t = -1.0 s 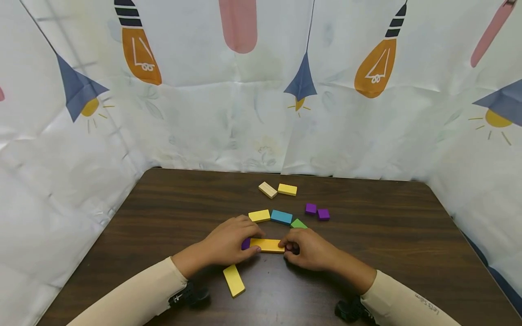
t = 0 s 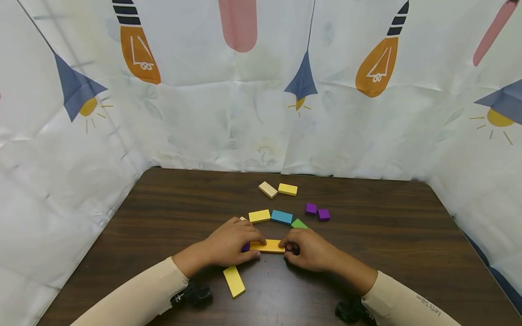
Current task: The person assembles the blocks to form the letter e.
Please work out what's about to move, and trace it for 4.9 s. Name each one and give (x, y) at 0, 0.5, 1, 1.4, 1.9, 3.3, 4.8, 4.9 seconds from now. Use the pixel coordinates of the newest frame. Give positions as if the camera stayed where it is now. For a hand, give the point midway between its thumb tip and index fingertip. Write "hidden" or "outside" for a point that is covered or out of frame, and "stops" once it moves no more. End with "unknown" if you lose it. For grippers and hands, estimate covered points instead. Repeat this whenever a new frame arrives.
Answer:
yellow rectangular block: (288, 189) (288, 189) (288, 189) (288, 189) (288, 189) (290, 188) (290, 234) (289, 237)
right hand: (275, 254) (274, 257) (284, 231) (292, 205) (289, 192) (289, 193) (291, 243) (289, 246)

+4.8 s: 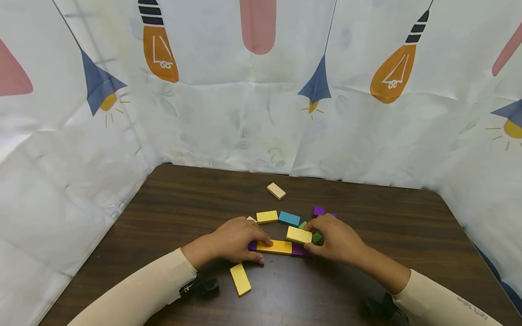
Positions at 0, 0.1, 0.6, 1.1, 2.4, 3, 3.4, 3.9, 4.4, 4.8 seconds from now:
yellow rectangular block: (299, 235) (298, 238) (290, 254) (284, 267) (268, 291) (264, 300) (262, 301) stops
right hand: (299, 244) (298, 247) (290, 262) (284, 275) (267, 302) (262, 313) (260, 315) (259, 317) (261, 302) (270, 251)

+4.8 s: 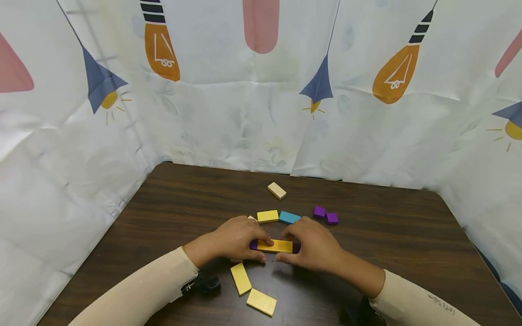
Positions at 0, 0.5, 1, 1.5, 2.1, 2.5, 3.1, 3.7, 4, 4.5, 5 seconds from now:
plain wooden rectangular block: (277, 190) (277, 190) (277, 190) (277, 190) (277, 190) (280, 189) (292, 196) (297, 215) (296, 226) (298, 244) (298, 261)
right hand: (271, 251) (277, 213) (277, 199) (274, 195) (274, 196) (278, 195) (292, 202) (298, 224) (298, 234) (300, 251) (299, 267)

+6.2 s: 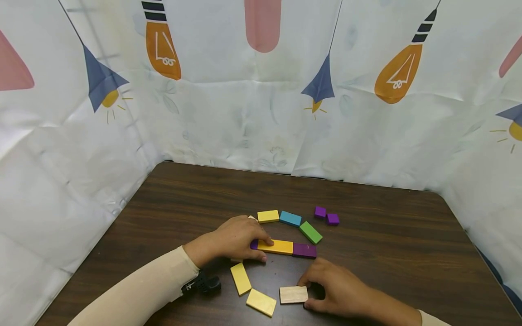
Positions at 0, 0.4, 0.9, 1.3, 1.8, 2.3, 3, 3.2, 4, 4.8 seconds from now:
plain wooden rectangular block: (294, 294) (293, 301) (292, 306) stops
small purple square block: (333, 219) (333, 219) (333, 219) (333, 219) (333, 219) (333, 219) (333, 218) (333, 218) (334, 224) (323, 252)
right hand: (294, 302) (292, 308) (293, 314) (292, 317) (300, 270) (317, 232) (327, 220) (327, 221) (328, 228) (319, 257)

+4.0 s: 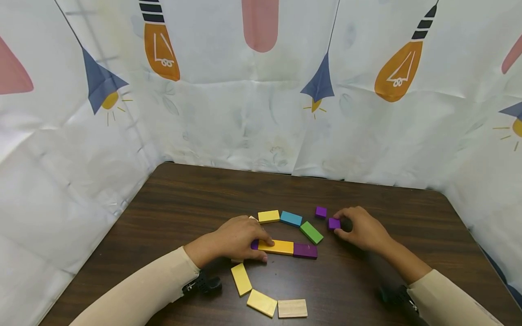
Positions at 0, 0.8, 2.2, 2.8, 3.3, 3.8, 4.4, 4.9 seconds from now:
small purple square block: (334, 224) (324, 252) (318, 284) (317, 291) (316, 298) (315, 304) stops
right hand: (329, 227) (320, 257) (312, 289) (311, 297) (309, 305) (308, 309) (309, 283) (317, 237)

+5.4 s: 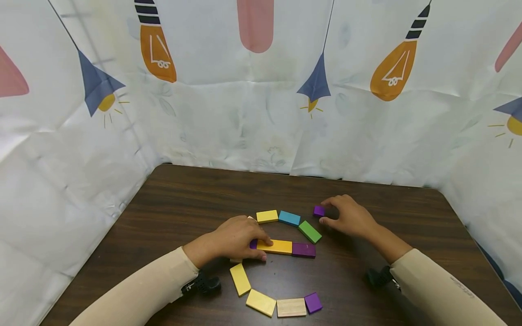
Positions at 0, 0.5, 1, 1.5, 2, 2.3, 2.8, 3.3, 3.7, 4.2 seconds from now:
small purple square block: (319, 211) (319, 211) (321, 211) (328, 223) (328, 242) (329, 251) (329, 263) (329, 274) (328, 283) (327, 292)
right hand: (315, 215) (313, 213) (315, 214) (323, 227) (323, 247) (323, 256) (324, 268) (324, 278) (322, 287) (319, 296)

